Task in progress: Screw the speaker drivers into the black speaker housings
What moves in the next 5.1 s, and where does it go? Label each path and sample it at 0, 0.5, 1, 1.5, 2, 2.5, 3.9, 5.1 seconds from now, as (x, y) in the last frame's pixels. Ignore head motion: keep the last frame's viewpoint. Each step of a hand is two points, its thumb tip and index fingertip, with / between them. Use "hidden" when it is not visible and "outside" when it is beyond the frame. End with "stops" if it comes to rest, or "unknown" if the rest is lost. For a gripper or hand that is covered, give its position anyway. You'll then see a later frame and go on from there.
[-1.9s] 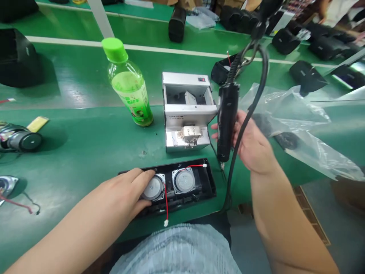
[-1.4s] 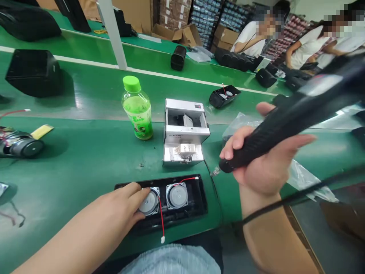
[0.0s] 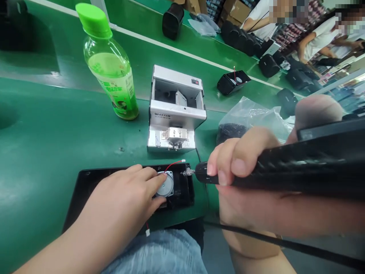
black electric screwdriver: (302, 164) (257, 145) (240, 146) (248, 143) (297, 163) (306, 158) (274, 149) (254, 153)
left hand: (157, 196)/(162, 182) (160, 194)/(163, 186) (160, 193)/(163, 183) (148, 193)/(167, 179) (151, 194)/(160, 184) (153, 193)/(155, 190) (158, 194)/(157, 196) (156, 195)/(159, 187)

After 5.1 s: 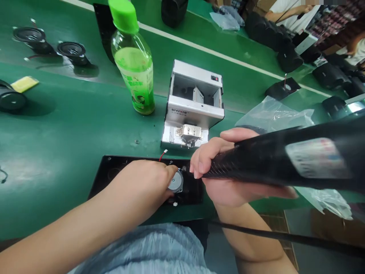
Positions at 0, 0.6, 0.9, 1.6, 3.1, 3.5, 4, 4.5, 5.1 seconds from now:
black electric screwdriver: (282, 158) (235, 172) hidden hidden (277, 214) (268, 221) (259, 237) hidden hidden
left hand: (164, 189)/(167, 182) (163, 192)/(165, 184) (164, 191)/(175, 178) (170, 206)/(173, 185) (169, 186)/(173, 183) (169, 188)/(173, 182) (168, 190)/(173, 184) (168, 192)/(168, 191) (174, 208)/(170, 197)
right hand: (310, 192)/(223, 136) (258, 204)/(206, 142) unknown

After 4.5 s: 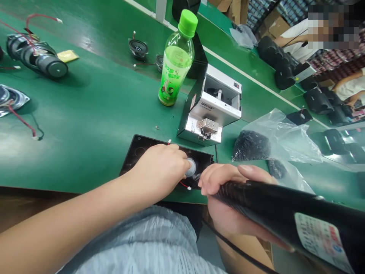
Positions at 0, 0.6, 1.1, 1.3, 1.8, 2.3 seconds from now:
black electric screwdriver: (285, 217) outside (319, 81) (310, 122) (241, 118) (230, 118)
left hand: (181, 173)/(181, 173) (189, 184)/(185, 176) (171, 183)/(182, 177) (172, 184)/(182, 179) (175, 183)/(183, 177) (177, 185)/(183, 178)

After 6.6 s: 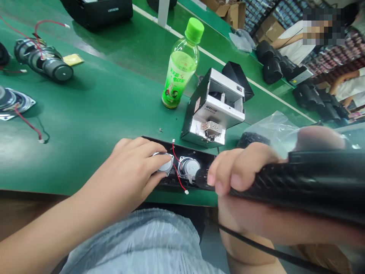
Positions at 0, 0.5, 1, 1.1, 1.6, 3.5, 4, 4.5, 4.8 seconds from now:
black electric screwdriver: (302, 186) (253, 172) (243, 172) (243, 173) (252, 173) hidden hidden hidden (327, 83)

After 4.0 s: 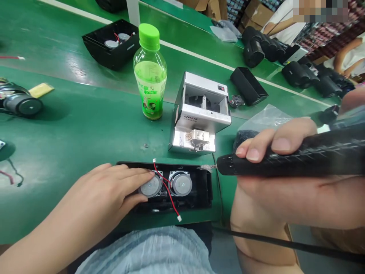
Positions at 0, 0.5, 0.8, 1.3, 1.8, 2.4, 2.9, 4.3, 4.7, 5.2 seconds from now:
black electric screwdriver: hidden hidden (311, 87) (306, 94) (322, 86) (262, 142) (228, 119) (217, 134) (213, 145) (229, 143)

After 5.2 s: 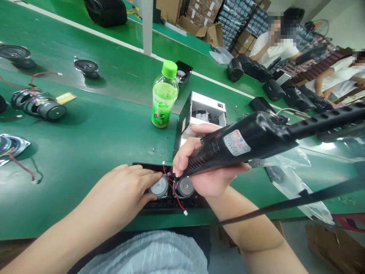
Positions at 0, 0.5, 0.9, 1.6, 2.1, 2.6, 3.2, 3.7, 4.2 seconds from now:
black electric screwdriver: (231, 145) (227, 149) (243, 146) (226, 138) (246, 142) (239, 141) (231, 141) (243, 139) (331, 147)
left hand: (153, 190)/(161, 180) (151, 193)/(161, 180) (155, 191)/(161, 179) (156, 189)/(159, 181) (157, 186)/(159, 177) (159, 190)/(160, 183) (159, 194)/(160, 185) (162, 183)/(163, 178) (169, 178)/(168, 191)
right hand: (260, 165)/(195, 131) (253, 172)/(191, 134) (277, 168)/(208, 128) (256, 151)/(197, 126) (277, 154)/(213, 125) (265, 151)/(206, 127) (259, 154)/(201, 128) (268, 148)/(213, 123) unknown

